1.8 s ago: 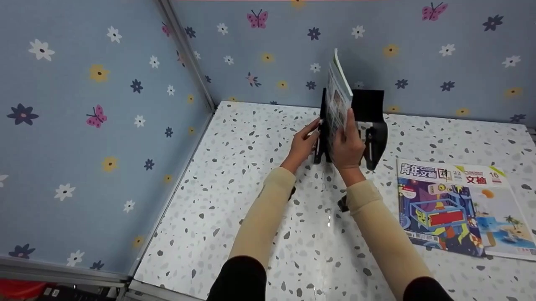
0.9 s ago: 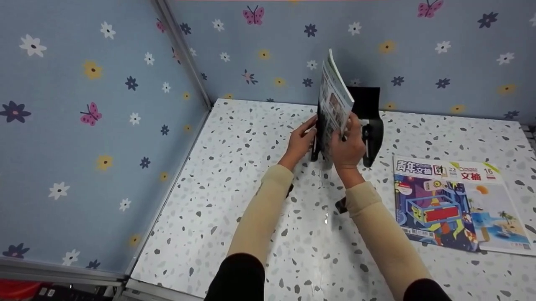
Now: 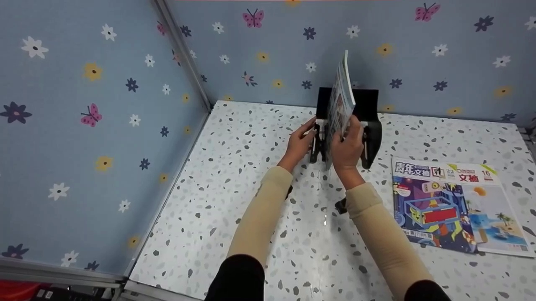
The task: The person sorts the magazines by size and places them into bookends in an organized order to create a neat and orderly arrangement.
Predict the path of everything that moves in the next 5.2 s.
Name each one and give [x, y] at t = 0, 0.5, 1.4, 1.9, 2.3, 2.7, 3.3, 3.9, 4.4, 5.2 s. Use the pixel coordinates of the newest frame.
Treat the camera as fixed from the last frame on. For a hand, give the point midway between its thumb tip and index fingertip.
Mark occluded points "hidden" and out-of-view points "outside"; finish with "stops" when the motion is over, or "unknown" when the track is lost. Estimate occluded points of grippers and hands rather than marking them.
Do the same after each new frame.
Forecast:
right hand: [338, 119] [339, 118] [334, 121] [336, 124] [340, 127] [347, 130] [353, 134] [369, 138] [382, 143] [396, 153]

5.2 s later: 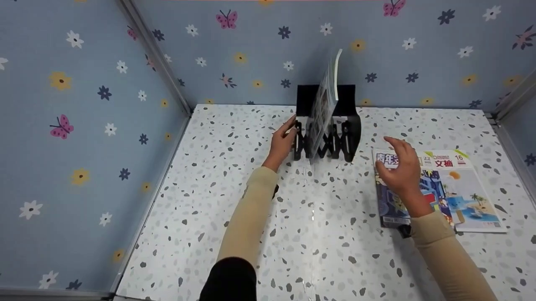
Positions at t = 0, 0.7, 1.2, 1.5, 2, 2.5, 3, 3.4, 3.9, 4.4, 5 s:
right hand: [374, 145] [374, 157] [375, 161] [376, 164] [374, 170] [371, 172] stops

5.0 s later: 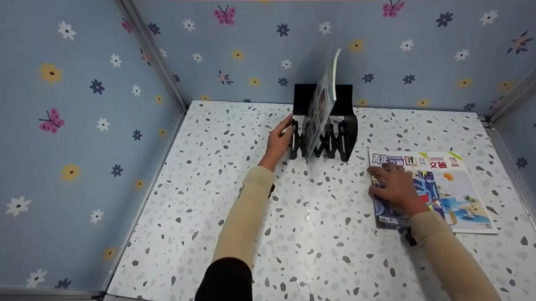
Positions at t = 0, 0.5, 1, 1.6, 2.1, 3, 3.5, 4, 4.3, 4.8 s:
purple magazine with yellow back cover: [407, 190] [408, 189] [410, 190] [410, 190] [411, 190] [414, 191] [413, 191] [412, 190] [406, 188] [398, 181]
right hand: [363, 174] [365, 173] [367, 171] [366, 172] [369, 172] [373, 169] [374, 168] [383, 163] [383, 161] [386, 156]

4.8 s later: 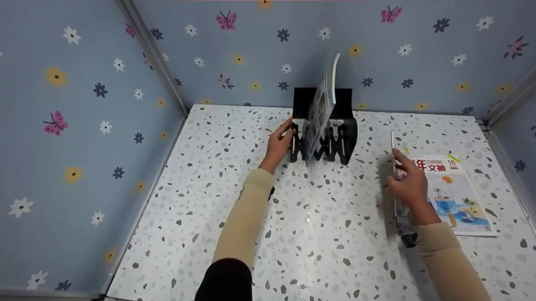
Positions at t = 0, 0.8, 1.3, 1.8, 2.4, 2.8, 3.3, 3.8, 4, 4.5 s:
purple magazine with yellow back cover: [398, 183] [394, 170] [393, 164] [393, 154] [394, 140] [393, 131] [393, 117] [388, 102] [385, 97] [378, 84]
right hand: [386, 159] [388, 149] [389, 146] [390, 139] [392, 128] [393, 121] [390, 113] [387, 103] [384, 101] [378, 92]

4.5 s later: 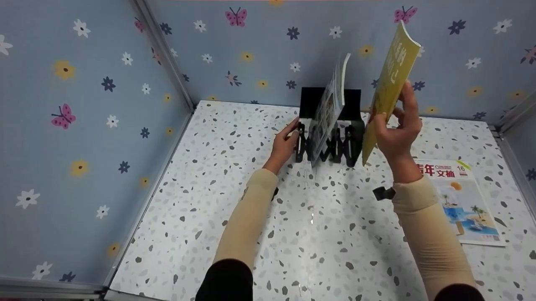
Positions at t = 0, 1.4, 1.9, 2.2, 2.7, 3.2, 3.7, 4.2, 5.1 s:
purple magazine with yellow back cover: [389, 86] [373, 78] [363, 83] [360, 88] [357, 91] [354, 95] [347, 97] [347, 99] [345, 103]
right hand: [389, 95] [371, 88] [361, 93] [358, 96] [353, 100] [349, 104] [341, 106] [341, 107] [338, 111]

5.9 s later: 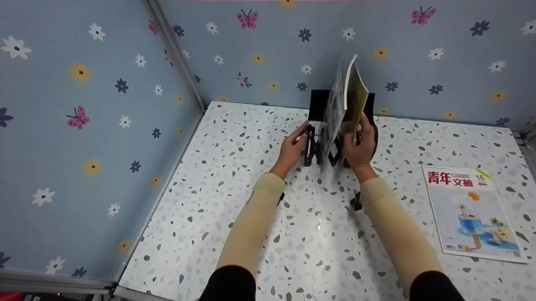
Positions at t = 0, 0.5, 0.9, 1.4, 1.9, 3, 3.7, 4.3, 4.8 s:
pale magazine with photo cover: [334, 110] [334, 110] [334, 110] [337, 110] [326, 109] [315, 111] stops
purple magazine with yellow back cover: [354, 107] [355, 107] [355, 108] [353, 112] [345, 115] [342, 116] [325, 116] [326, 119] [329, 122]
left hand: [299, 125] [300, 124] [299, 125] [299, 124] [303, 129] [304, 139] stops
right hand: [350, 118] [350, 116] [349, 120] [349, 125] [350, 126] [343, 130] [324, 135] [332, 145] [369, 153]

